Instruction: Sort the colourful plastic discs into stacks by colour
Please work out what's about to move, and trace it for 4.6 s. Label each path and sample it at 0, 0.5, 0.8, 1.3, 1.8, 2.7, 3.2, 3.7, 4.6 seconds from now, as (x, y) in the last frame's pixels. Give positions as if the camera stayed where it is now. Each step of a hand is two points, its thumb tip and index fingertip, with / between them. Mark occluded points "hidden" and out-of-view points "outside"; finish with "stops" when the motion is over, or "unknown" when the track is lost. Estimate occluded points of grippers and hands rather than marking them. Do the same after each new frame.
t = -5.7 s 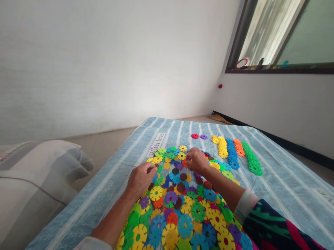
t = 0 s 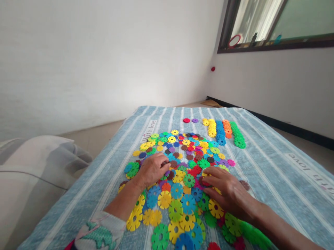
orange plastic disc: (166, 188) (166, 188) (166, 188) (166, 188) (167, 187) (168, 172) (163, 176) (161, 182) hidden
left hand: (168, 164)/(167, 168) (167, 164)/(167, 167) (168, 164)/(167, 167) (164, 163)/(166, 165) (164, 164)/(165, 166) (162, 173)/(164, 168) (162, 168)/(163, 167) (160, 166)/(162, 166) (161, 164)/(161, 163)
right hand: (205, 187)/(204, 189) (168, 191)/(171, 193) (166, 188)/(167, 187) (164, 198)/(168, 192) (167, 187)/(169, 186) (173, 168)/(174, 170) (163, 180)/(164, 179) (160, 184)/(165, 178) (157, 179)/(157, 182)

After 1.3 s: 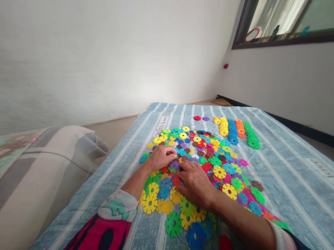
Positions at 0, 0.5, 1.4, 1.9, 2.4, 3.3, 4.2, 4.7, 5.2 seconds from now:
orange plastic disc: (177, 181) (178, 178) (179, 164) (175, 167) (173, 172) hidden hidden (172, 158) (168, 160)
left hand: (176, 156)/(177, 158) (175, 156)/(177, 158) (173, 165)/(176, 161) (174, 160)/(175, 159) (172, 159)/(174, 158) (173, 156)/(172, 156) (168, 148)/(169, 148) (167, 149)/(169, 150) (165, 148)/(168, 150)
right hand: (176, 187)/(180, 183) (179, 178)/(180, 177) (184, 161)/(185, 163) (175, 171)/(176, 171) (172, 174)/(176, 170) (169, 169)/(169, 172) (168, 167)/(170, 167) (173, 158)/(174, 160) (168, 165)/(166, 161)

